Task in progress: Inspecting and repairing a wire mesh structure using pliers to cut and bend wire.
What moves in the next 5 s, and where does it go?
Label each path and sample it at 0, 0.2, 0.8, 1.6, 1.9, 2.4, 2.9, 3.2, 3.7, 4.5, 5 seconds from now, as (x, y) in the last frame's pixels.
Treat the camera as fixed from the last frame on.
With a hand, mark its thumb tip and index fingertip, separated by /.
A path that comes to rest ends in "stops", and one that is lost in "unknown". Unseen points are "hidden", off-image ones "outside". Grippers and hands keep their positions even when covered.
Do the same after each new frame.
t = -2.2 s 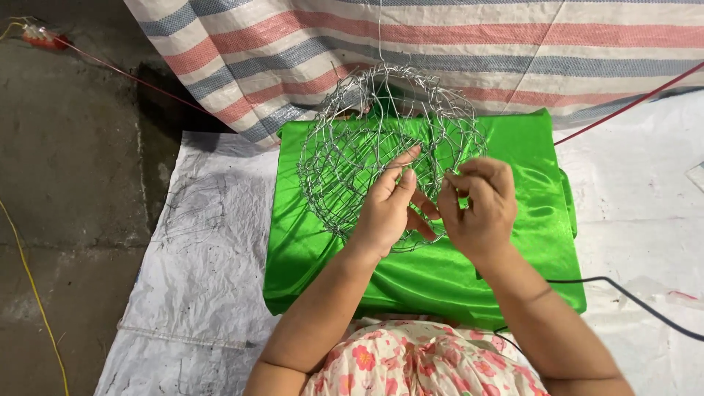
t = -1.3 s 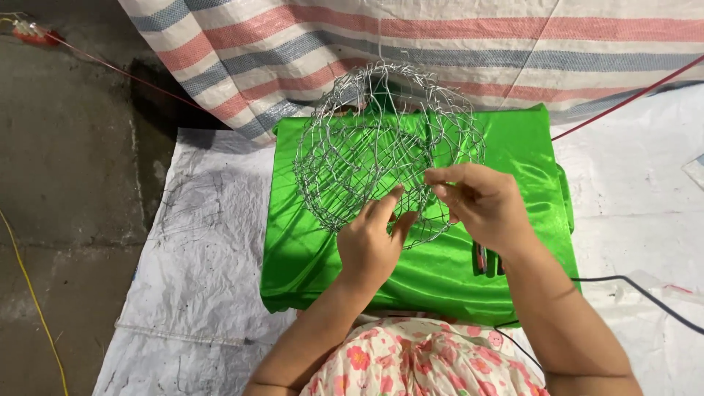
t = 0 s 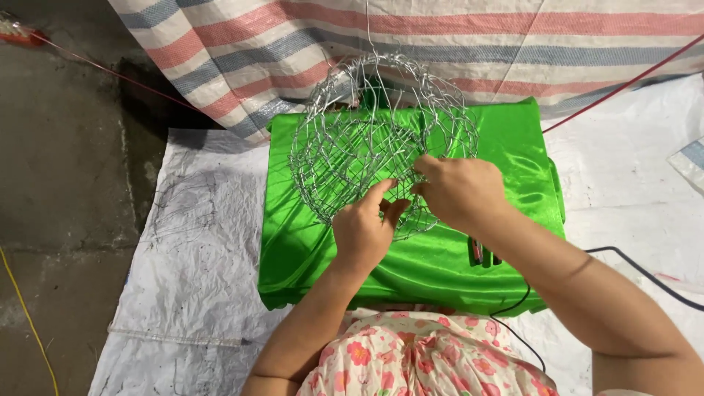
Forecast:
left hand: (408, 199)/(393, 179) (407, 201)/(393, 180) (409, 197)/(392, 180) (402, 173)/(384, 194) (404, 168)/(380, 195) (405, 192)/(382, 183) (390, 184)/(385, 180) (389, 186)/(387, 166) (388, 182)/(387, 171) (398, 183)/(395, 171) (402, 189)/(397, 174)
right hand: (422, 178)/(426, 169) (433, 167)/(429, 154) (425, 163)/(415, 159) (411, 162)/(408, 158) (414, 164)/(407, 157) (417, 180)/(407, 180) (416, 207)/(405, 211) (418, 184)/(407, 174) (423, 200)/(412, 195) (426, 241)/(439, 197) (402, 231)/(403, 236)

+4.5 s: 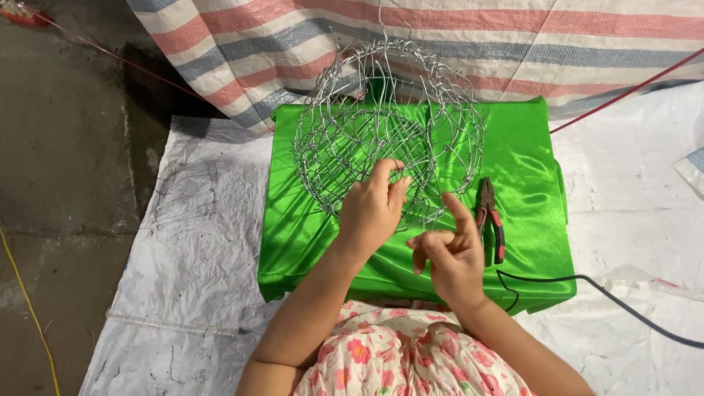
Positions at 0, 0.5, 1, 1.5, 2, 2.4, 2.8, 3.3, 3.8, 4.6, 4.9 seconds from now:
silver wire mesh basket: (388, 134) (392, 133) (388, 130) (386, 128) (384, 130) (375, 130) (374, 129) (374, 128) (379, 130) (382, 126) (384, 124)
left hand: (404, 178)/(401, 166) (408, 184)/(403, 168) (407, 185)/(401, 163) (418, 240)/(414, 219) (404, 207)/(419, 216) (391, 201)/(413, 204) (388, 189)/(409, 177) (396, 190)/(412, 179) (395, 204)/(401, 196) (384, 216)/(379, 197) (407, 185)/(403, 168)
right hand: (429, 238)/(445, 194) (405, 227)/(406, 231) (410, 214)/(410, 213) (408, 216)/(403, 202) (436, 188)/(422, 179) (422, 188)/(408, 186) (417, 183)/(409, 186) (415, 176)/(407, 173) (411, 182)/(419, 196) (418, 180)/(407, 168) (420, 176)/(416, 159)

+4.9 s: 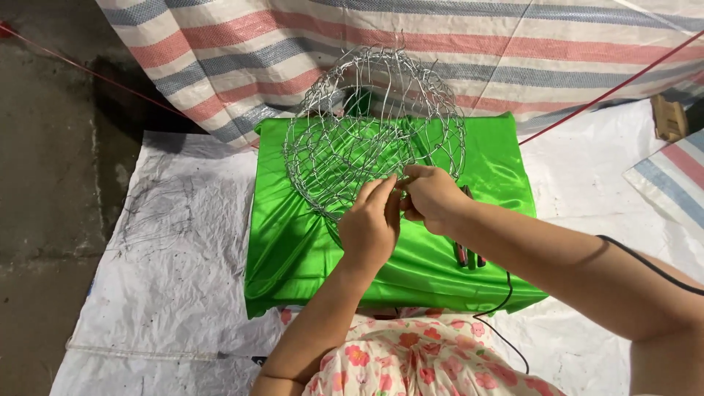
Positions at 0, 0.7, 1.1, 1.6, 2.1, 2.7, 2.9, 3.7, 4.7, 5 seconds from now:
silver wire mesh basket: (375, 136) (396, 133) (403, 133) (402, 137) (411, 132) (415, 131) stops
left hand: (400, 194)/(396, 179) (391, 191)/(389, 180) (382, 192)/(381, 168) (378, 190)/(371, 168) (388, 174)/(383, 170) (397, 183)/(389, 184) (393, 189)/(387, 188) (419, 225)/(414, 220) (421, 231)/(417, 227) (424, 228)/(414, 227)
right hand: (411, 186)/(406, 170) (406, 184)/(411, 171) (406, 198)/(405, 169) (409, 188)/(396, 184) (399, 245)/(395, 248) (394, 277)/(385, 274) (410, 250)/(402, 250) (430, 218)/(425, 209) (406, 246)/(418, 198) (413, 251)/(423, 208)

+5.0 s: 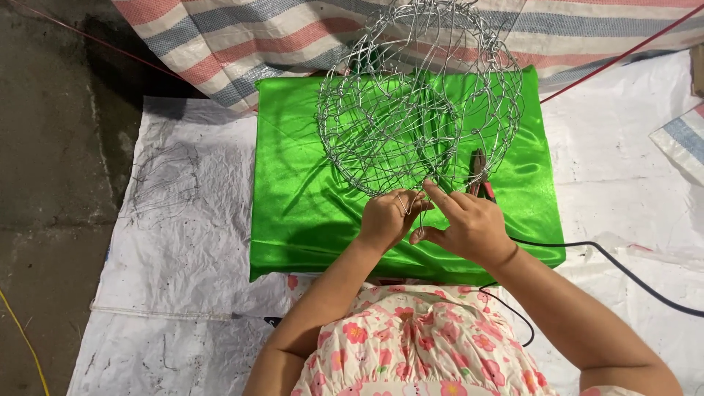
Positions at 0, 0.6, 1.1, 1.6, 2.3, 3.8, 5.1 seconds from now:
left hand: (426, 204)/(416, 203) (422, 204)/(413, 192) (410, 202)/(403, 185) (412, 195)/(418, 169) (421, 207)/(412, 198) (407, 191)/(405, 199) (423, 177)/(427, 166)
right hand: (413, 229)/(425, 184) (418, 202)/(424, 186) (425, 195)/(431, 189) (429, 205)/(430, 193) (434, 187)/(429, 180) (429, 218)/(409, 175) (420, 206)/(416, 188)

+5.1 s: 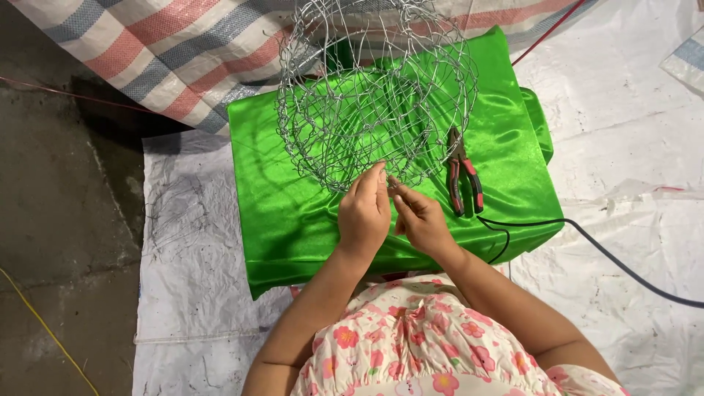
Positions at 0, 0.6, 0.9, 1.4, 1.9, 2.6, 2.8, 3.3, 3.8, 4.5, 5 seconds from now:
left hand: (383, 175)/(385, 163) (383, 180)/(376, 176) (379, 169)/(377, 175) (378, 170)/(372, 182) (371, 172)/(368, 183) (375, 181)/(367, 185) (369, 188)/(363, 183) (374, 181)/(357, 185) (383, 199)/(384, 173) (391, 205)/(381, 181) (403, 200)/(388, 167)
right hand: (398, 200)/(390, 183) (392, 198)/(387, 184) (394, 202)/(390, 182) (395, 206)/(391, 186) (394, 205)/(391, 187) (381, 196)/(376, 181) (376, 193)/(372, 178) (386, 182)/(387, 174) (394, 177)/(379, 166) (392, 208)/(387, 186) (387, 224)/(384, 219)

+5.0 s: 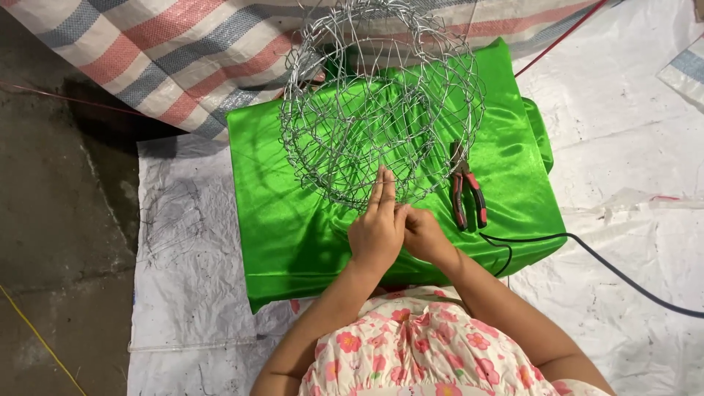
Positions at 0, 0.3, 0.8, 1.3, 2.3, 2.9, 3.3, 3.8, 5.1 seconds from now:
silver wire mesh basket: (382, 105) (385, 100) (386, 99) (386, 98) (390, 93) (392, 97) (395, 100) (398, 100) (401, 102)
left hand: (406, 204)/(391, 171) (399, 203)/(396, 171) (380, 201)/(390, 179) (374, 203)/(399, 199) (381, 213)/(376, 203) (391, 204)/(384, 193) (388, 207)/(389, 193) (388, 211)/(393, 200) (400, 205)/(389, 208)
right hand: (389, 228)/(386, 223) (398, 221)/(397, 213) (403, 211)/(399, 199) (404, 206)/(400, 195) (397, 201)/(396, 185) (417, 194)/(400, 184) (420, 193)/(411, 199) (420, 203)/(395, 218) (400, 207)/(402, 208)

